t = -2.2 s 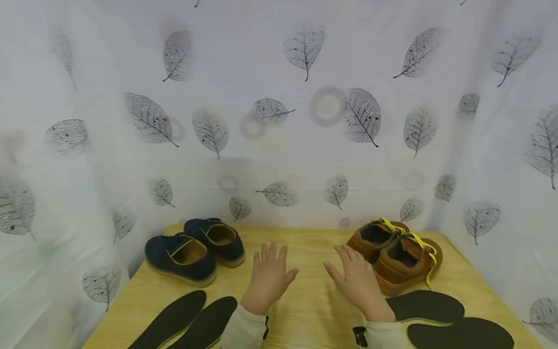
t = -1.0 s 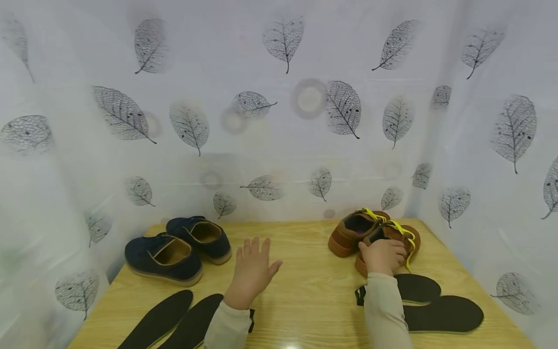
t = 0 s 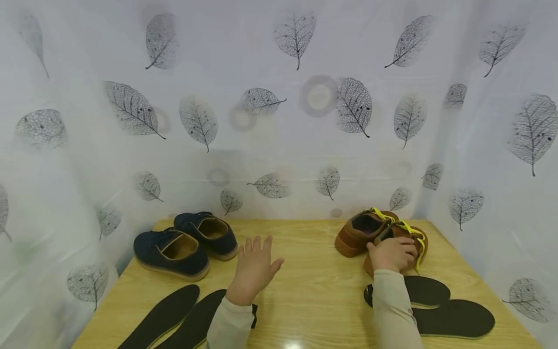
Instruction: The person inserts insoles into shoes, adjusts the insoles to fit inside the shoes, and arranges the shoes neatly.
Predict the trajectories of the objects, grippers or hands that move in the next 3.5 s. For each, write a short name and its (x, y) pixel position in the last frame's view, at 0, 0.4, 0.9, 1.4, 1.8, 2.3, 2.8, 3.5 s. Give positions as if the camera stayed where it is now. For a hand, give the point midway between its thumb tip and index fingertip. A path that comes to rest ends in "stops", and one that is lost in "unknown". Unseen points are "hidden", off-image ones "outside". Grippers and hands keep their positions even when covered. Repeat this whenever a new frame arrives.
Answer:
brown shoe with yellow laces: (401, 246) (398, 247) (388, 250) (372, 256) (363, 264) (349, 275) (341, 280) (327, 277)
right hand: (391, 242) (389, 242) (375, 246) (363, 254) (355, 265) (342, 283) (337, 290) (327, 285)

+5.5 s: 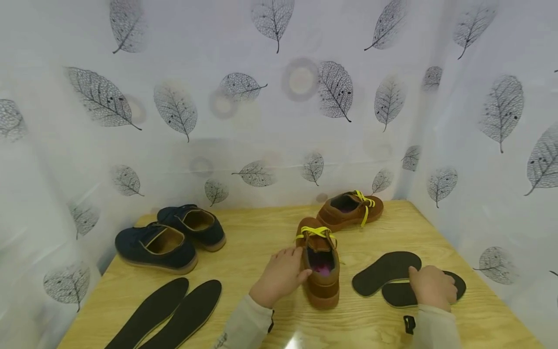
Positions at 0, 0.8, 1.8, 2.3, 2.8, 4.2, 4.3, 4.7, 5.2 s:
brown shoe with yellow laces: (319, 264) (319, 264) (319, 263) (319, 262) (322, 276) (323, 276) (323, 276) (323, 276) (324, 264)
black insole: hidden (419, 286) (420, 261) (350, 243) (328, 251) (314, 259) (314, 259) (331, 257) (358, 265)
left hand: (305, 261) (311, 260) (311, 261) (311, 261) (306, 264) (308, 257) (308, 257) (298, 242) (314, 248)

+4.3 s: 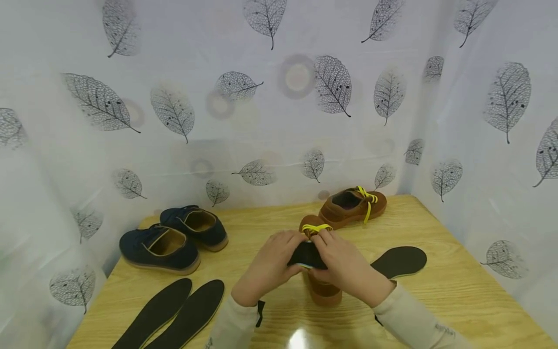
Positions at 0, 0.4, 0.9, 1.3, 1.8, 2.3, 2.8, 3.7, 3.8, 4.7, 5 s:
brown shoe with yellow laces: (323, 276) (323, 276) (323, 263) (324, 265) (323, 265) (322, 264) (319, 261) (320, 260) (321, 261) (323, 255) (323, 256)
black insole: (312, 258) (329, 256) (357, 264) (362, 287) (356, 300) (344, 290) (330, 276) (323, 271) (324, 270) (323, 255) (325, 259)
left hand: (307, 256) (297, 241) (313, 247) (319, 246) (318, 234) (319, 226) stops
right hand: (311, 257) (325, 251) (351, 246) (355, 267) (349, 280) (340, 269) (327, 259) (318, 252) (317, 251) (314, 281) (320, 287)

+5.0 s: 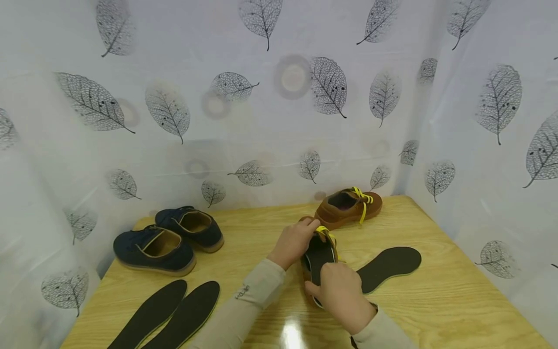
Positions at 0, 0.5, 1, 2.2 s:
right hand: (314, 290) (317, 279) (317, 272) (310, 254)

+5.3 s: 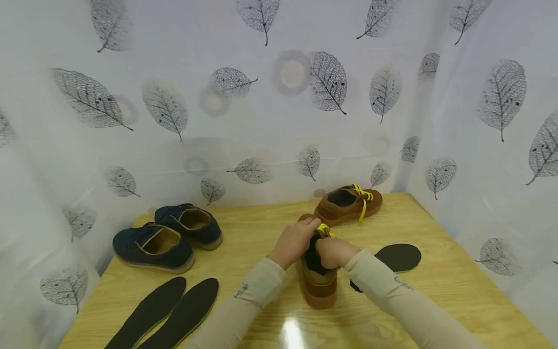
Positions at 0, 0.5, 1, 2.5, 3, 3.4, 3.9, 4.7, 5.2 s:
left hand: (315, 230) (316, 231) (316, 232) (311, 234) (313, 236) (317, 238) (309, 230) (333, 207) (331, 213)

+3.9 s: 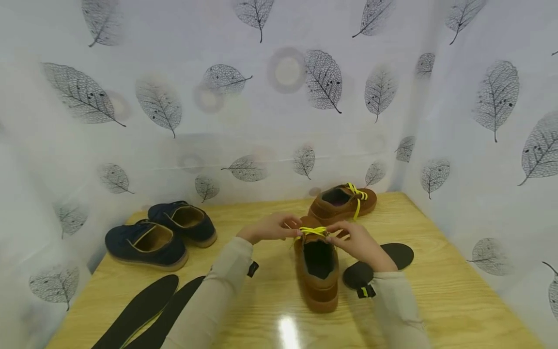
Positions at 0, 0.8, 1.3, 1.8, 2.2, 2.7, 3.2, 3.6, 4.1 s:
brown shoe with yellow laces: (343, 204) (342, 205) (343, 204) (330, 200) (312, 202) (291, 208) (273, 219) (263, 230) (265, 247)
left hand: (302, 229) (327, 206) (326, 212) (312, 202) (293, 204) (274, 211) (260, 228) (257, 246) (262, 269)
right hand: (327, 235) (353, 225) (356, 227) (357, 228) (354, 228) (349, 229) stops

